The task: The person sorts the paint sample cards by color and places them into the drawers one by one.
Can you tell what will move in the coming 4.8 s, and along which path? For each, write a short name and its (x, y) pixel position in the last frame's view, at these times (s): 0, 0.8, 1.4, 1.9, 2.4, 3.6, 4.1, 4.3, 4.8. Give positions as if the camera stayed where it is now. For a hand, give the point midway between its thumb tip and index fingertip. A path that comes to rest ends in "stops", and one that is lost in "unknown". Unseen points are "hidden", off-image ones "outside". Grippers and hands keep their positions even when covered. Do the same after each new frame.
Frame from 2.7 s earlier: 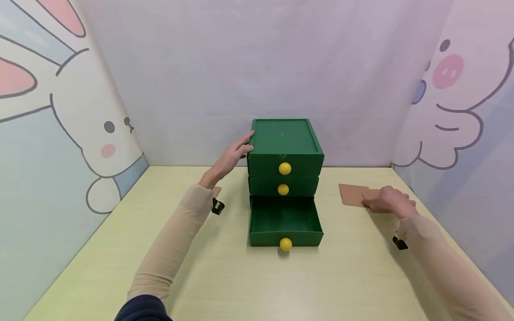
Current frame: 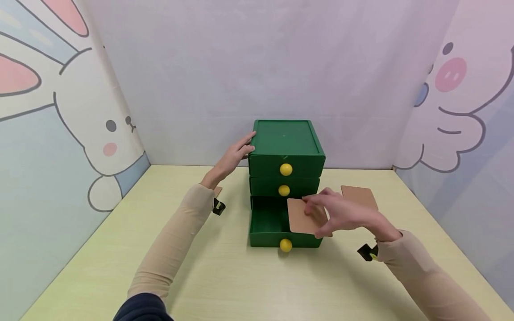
tan square sample card: (306, 217) (293, 217) (288, 223) stops
tan square sample card: (360, 198) (360, 198) (357, 197) (356, 196) (354, 196) (348, 201) (340, 210) (335, 214) (316, 219)
right hand: (313, 230) (302, 229) (337, 203) (355, 196) (356, 198) (355, 209) (346, 218) (343, 221) (324, 223)

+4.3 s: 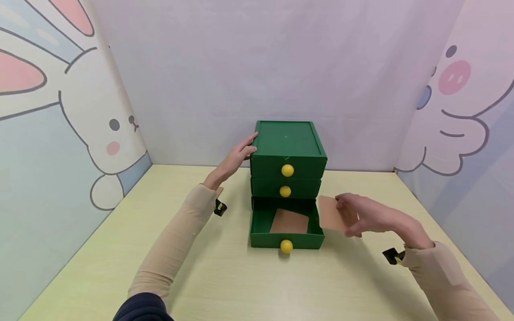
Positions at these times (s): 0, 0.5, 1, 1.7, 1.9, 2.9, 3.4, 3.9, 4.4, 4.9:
tan square sample card: (336, 215) (318, 220) (302, 221) (295, 221) stops
tan square sample card: (219, 191) (219, 191) (219, 191) (219, 191) (219, 191) (208, 194) (210, 193) (216, 198) (226, 211) (241, 216)
left hand: (257, 138) (256, 138) (256, 138) (252, 138) (240, 142) (206, 194) (208, 193) (212, 196) (224, 211) (238, 217)
right hand: (344, 223) (325, 224) (309, 229) (321, 158) (322, 137) (318, 140) stops

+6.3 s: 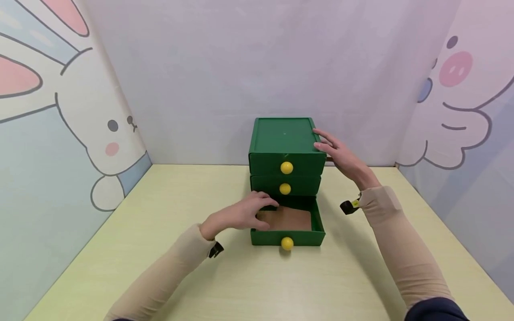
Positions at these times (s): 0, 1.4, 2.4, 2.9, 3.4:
green drawer with yellow knob: (287, 226) (287, 222) (285, 213) (284, 208) (283, 204)
left hand: (275, 221) (295, 242) (291, 226) (289, 218) (288, 211)

